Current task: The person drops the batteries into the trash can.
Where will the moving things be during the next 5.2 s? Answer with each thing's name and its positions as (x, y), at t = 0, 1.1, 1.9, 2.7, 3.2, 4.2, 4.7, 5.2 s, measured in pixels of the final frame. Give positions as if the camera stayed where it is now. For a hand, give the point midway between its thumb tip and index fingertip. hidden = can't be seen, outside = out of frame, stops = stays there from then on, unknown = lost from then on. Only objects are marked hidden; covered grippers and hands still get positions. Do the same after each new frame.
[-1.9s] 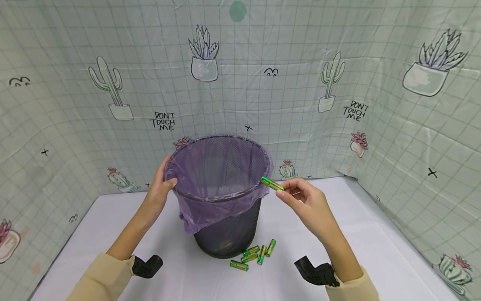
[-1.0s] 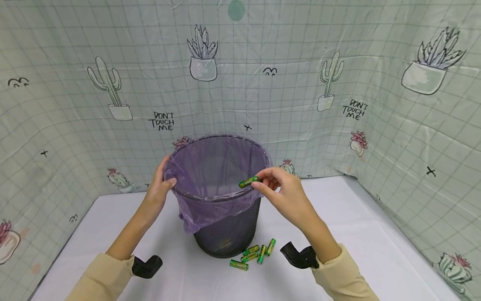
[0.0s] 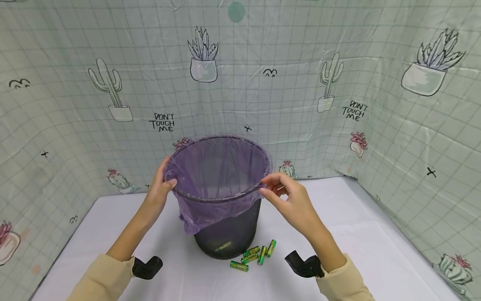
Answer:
green and gold AA battery: (271, 247) (271, 247) (271, 247) (271, 251) (271, 253) (269, 248) (270, 234) (272, 211)
right hand: (264, 188) (275, 223) (274, 238) (274, 244) (277, 248) (277, 247) (277, 235) (279, 215)

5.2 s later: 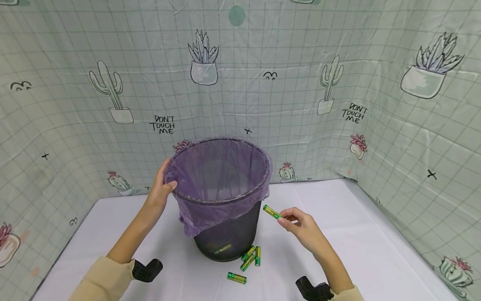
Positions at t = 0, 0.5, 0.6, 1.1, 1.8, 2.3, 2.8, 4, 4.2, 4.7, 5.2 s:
green and gold AA battery: (272, 212) (276, 195) (275, 191) (261, 180) hidden hidden hidden hidden hidden hidden hidden
right hand: (279, 217) (283, 200) (282, 197) (270, 187) (259, 184) (263, 184) (266, 205) (262, 244) (261, 247) (260, 250) (264, 257)

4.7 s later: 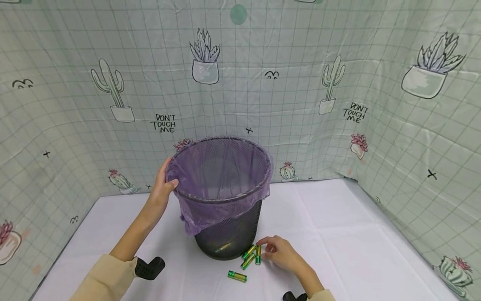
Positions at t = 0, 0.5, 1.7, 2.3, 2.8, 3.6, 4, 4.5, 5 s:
green and gold AA battery: (259, 255) (260, 260) (261, 261) (258, 240) (265, 212) (256, 178) (251, 183) hidden hidden
right hand: (261, 249) (264, 256) (269, 260) (267, 242) (276, 216) (260, 174) (253, 184) (251, 187) (255, 189)

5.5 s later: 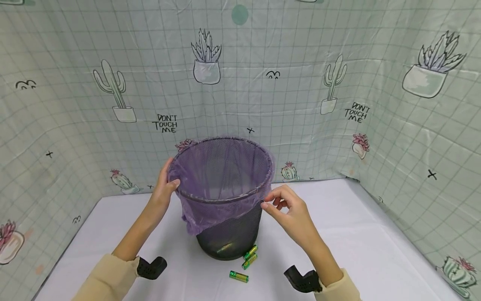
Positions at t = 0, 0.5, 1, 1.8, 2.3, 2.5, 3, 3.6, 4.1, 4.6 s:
green and gold AA battery: (251, 252) (251, 252) (251, 252) (251, 252) (250, 255) (248, 257) (247, 261) (247, 260) (241, 260) (240, 269)
right hand: (265, 204) (263, 223) (260, 245) (259, 249) (258, 252) (257, 254) (258, 256) (256, 254) (252, 255) (251, 266)

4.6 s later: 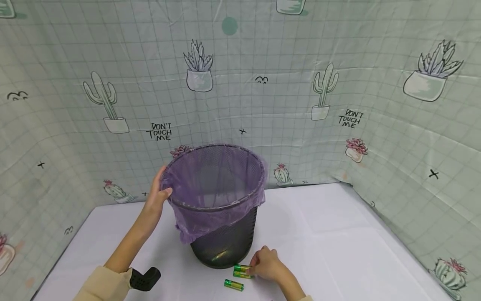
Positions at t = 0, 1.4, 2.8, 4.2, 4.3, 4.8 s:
green and gold AA battery: (243, 268) (258, 188) hidden hidden hidden hidden
right hand: (251, 268) (267, 195) (262, 186) (255, 273) stops

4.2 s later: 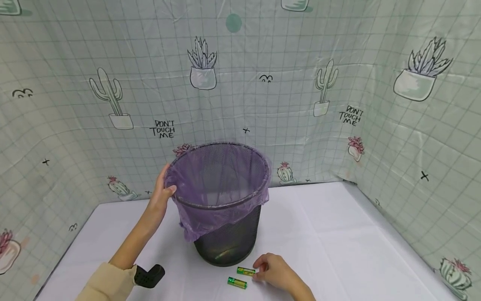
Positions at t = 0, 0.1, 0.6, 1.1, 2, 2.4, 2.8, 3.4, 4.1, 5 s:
green and gold AA battery: (246, 272) (246, 272) (246, 273) (249, 271) (258, 235) (261, 216) (259, 205) (250, 194) hidden hidden
right hand: (255, 272) (255, 272) (254, 274) (257, 271) (266, 237) (271, 219) (271, 206) (262, 196) (257, 192) (262, 220)

